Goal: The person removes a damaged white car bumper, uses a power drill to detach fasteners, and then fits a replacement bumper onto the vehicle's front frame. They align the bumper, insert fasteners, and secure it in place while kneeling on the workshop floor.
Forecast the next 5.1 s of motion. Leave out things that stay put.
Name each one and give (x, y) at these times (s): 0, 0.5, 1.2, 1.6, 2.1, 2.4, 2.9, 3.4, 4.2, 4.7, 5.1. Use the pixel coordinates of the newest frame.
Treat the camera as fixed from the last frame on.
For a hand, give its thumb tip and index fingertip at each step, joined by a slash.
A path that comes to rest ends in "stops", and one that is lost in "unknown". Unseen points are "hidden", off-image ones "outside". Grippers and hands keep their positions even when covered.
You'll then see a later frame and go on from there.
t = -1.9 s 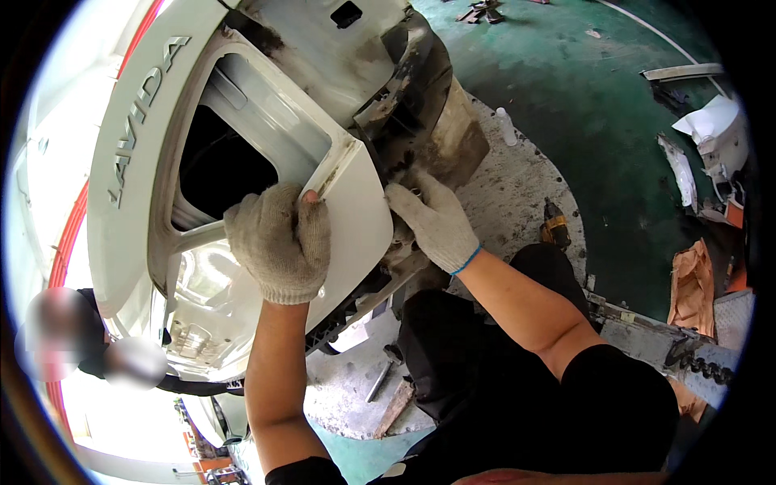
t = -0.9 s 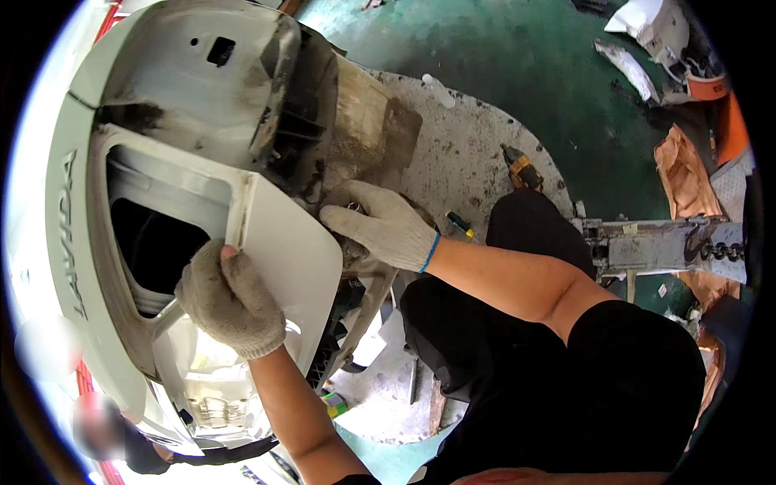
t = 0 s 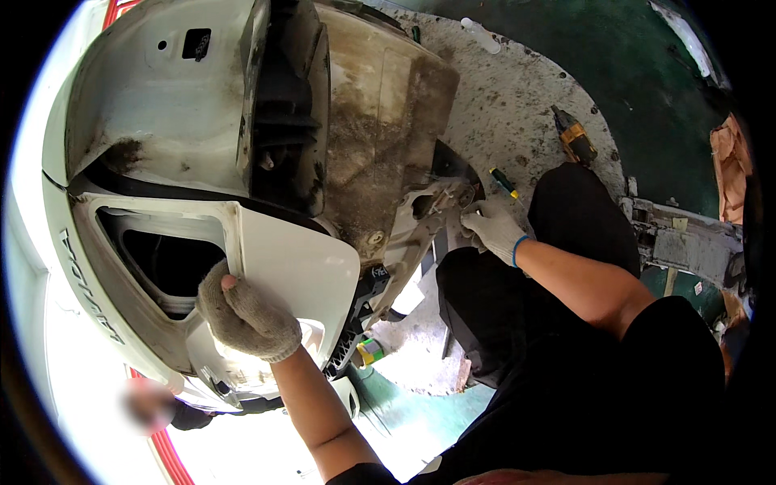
white car trunk lid: (194, 333) (194, 333) (194, 332) (191, 335) (193, 341) (188, 345) (197, 342) (243, 343) (250, 346) (249, 337) (234, 329)
left hand: (223, 281)/(233, 265) (223, 282)/(231, 264) (223, 281)/(231, 262) (224, 281)/(232, 263) (233, 269)/(239, 262) (238, 264)/(242, 264) (240, 267)/(243, 267) (274, 244)/(252, 253) (269, 391)/(276, 387) (268, 387)/(270, 384) (257, 377)/(256, 370)
right hand: (465, 218)/(465, 221) (473, 215)/(473, 216) (474, 219)/(475, 220) (474, 217)/(476, 220) (470, 214)/(467, 219) (397, 229)/(365, 208) (335, 239)/(300, 182) (310, 214)/(300, 147) (301, 74)/(358, 8) (306, 59)/(336, 19) (328, 128)/(336, 50)

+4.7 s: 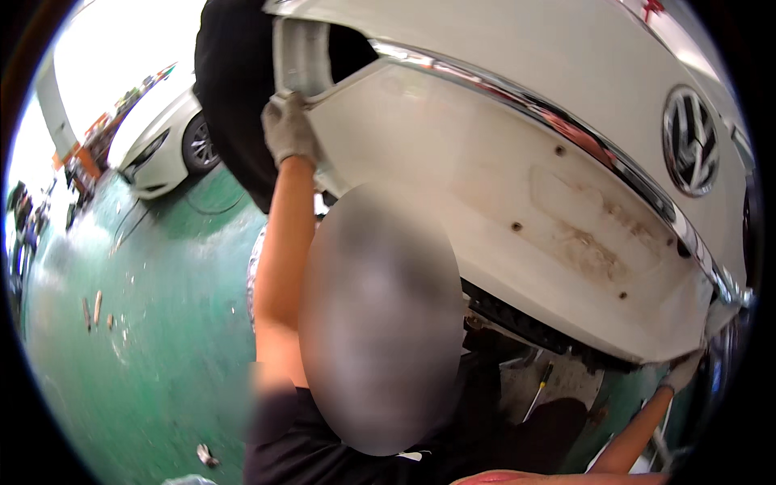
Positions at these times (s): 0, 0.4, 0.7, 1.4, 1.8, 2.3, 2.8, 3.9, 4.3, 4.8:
white car trunk lid: (558, 170) (622, 195) (654, 229) (658, 222) (627, 187) (624, 183) (614, 220) (402, 143) (395, 138) (399, 149)
left hand: (292, 97)/(282, 98) (339, 83)/(336, 78) (396, 114)/(386, 104) (412, 152)/(398, 141) (383, 151)/(378, 154) (407, 186)/(381, 177) (413, 230)/(415, 200) (458, 278)/(454, 233) (452, 288)/(449, 237) (442, 301)/(446, 243)
right hand: (703, 344)/(697, 336) (692, 350)/(699, 348) (699, 345)/(698, 343) (674, 353)/(681, 349) (660, 352)/(646, 347) (653, 350)/(645, 349) (658, 357)/(649, 356) (328, 123)/(342, 80) (314, 136)/(348, 86) (322, 140)/(345, 95)

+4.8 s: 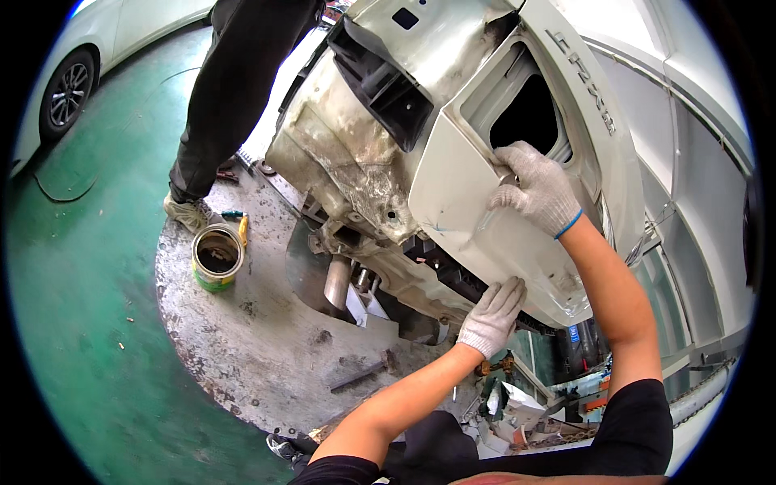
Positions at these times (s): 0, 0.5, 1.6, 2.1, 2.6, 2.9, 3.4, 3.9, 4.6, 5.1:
white car trunk lid: (540, 236) (544, 238) (543, 228) (550, 202) (552, 180) (549, 169) (541, 137) (555, 157) (545, 155) (547, 147)
small metal socket: (508, 179) (500, 180) (497, 180) hidden hidden hidden (516, 186) (514, 195) hidden hidden
left hand: (513, 322)/(524, 288) (507, 325)/(523, 290) (182, 459)/(187, 460) (219, 113)/(235, 83) (287, 77)/(299, 60) (346, 82)/(362, 82) (443, 225)/(421, 189) (431, 216)/(422, 177) (430, 259)/(422, 222) (410, 284)/(408, 242)
right hand: (486, 207)/(498, 157) (482, 204)/(491, 153) (478, 203)/(491, 164) (476, 211)/(495, 173) (474, 213)/(496, 179) (474, 212)/(499, 179) (484, 216)/(505, 178) (486, 222)/(512, 183) (498, 217)/(516, 176) (504, 217)/(520, 185)

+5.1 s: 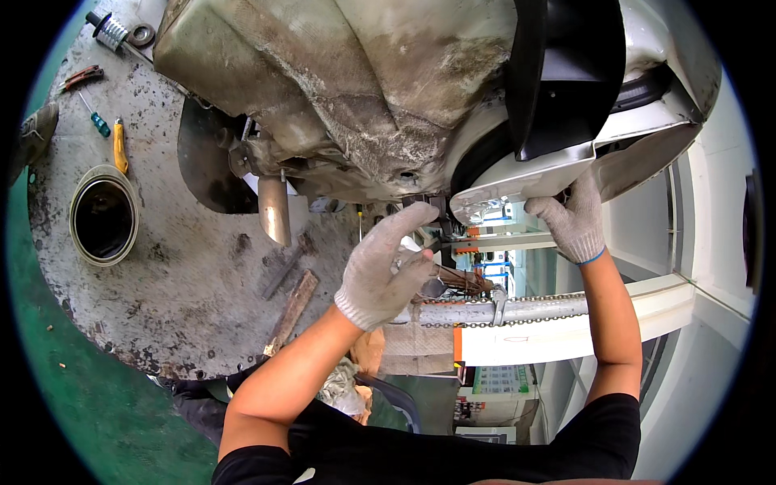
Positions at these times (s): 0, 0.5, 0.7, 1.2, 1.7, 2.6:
white car trunk lid: (600, 170) (607, 174) (610, 173) (609, 177) (614, 175) (604, 231)
left hand: (419, 258)/(422, 208) (451, 260)/(451, 195) (466, 257)/(460, 183) (452, 254)/(453, 190) (406, 257)/(412, 212) (318, 286)/(319, 266)
right hand: (529, 203)/(547, 167) (529, 207)/(550, 169) (533, 208)/(552, 168) (531, 208)/(551, 168) (537, 207)/(554, 172) (566, 209)/(588, 193)

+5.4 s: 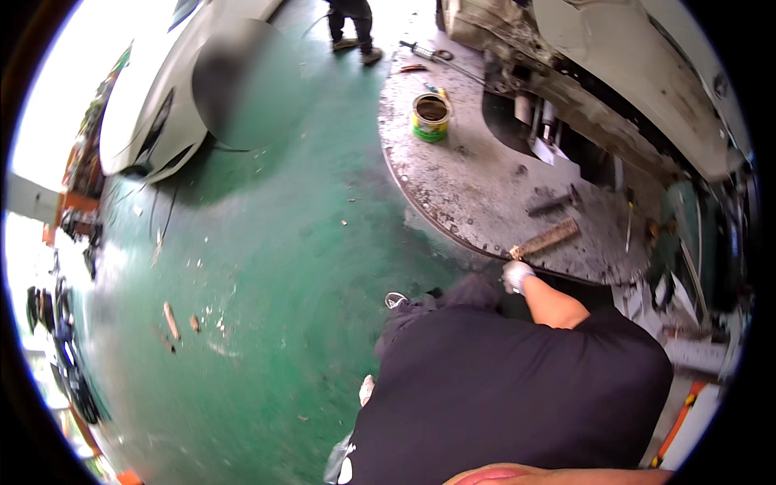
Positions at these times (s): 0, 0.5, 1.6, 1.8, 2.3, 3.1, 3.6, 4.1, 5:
left hand: (378, 374)/(371, 371) (297, 377)/(306, 377) (182, 347)/(194, 348) (156, 332)/(166, 332) (126, 295)/(134, 298) (101, 291)/(106, 292) (106, 280)/(108, 282) (85, 280)/(87, 280) (64, 234)/(65, 233)
right hand: (503, 278)/(505, 280) (420, 243)/(419, 245) (204, 224)/(208, 226) (198, 226)/(199, 226) (143, 220)/(143, 221) (133, 232)/(135, 232) (91, 210)/(92, 210) (109, 220)/(111, 219) (62, 228)/(63, 228)

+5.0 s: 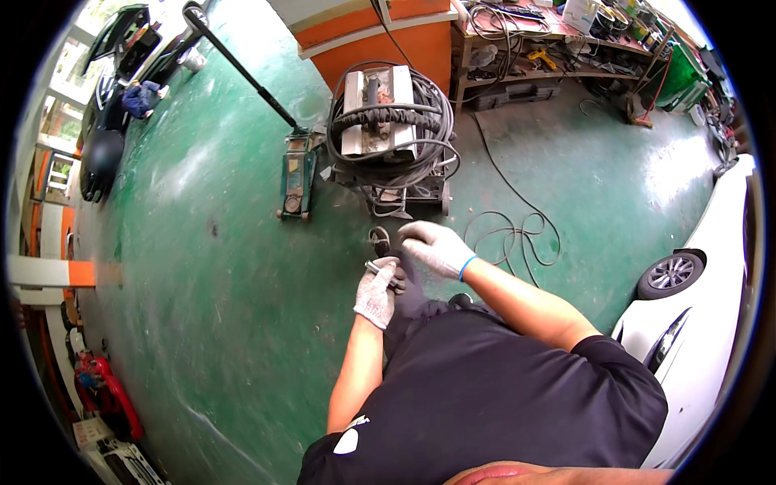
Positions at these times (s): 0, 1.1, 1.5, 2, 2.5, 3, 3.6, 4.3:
small metal socket: (372, 267) (359, 114) (357, 131) (356, 156) (355, 184) (349, 180) (349, 196) hidden
left hand: (391, 266)/(394, 260) (365, 110)/(365, 111) (371, 112)/(373, 109) (351, 125)/(346, 122) (358, 182)/(356, 178) (352, 184)/(353, 182) (347, 194)/(344, 195) (352, 213)/(348, 212)
right hand: (410, 244)/(405, 230) (404, 109)/(407, 103) (395, 107)/(399, 107) (399, 114)/(404, 116) (360, 175)/(364, 181) (350, 173)/(351, 170) (367, 149)/(370, 156) (375, 136)/(383, 129)

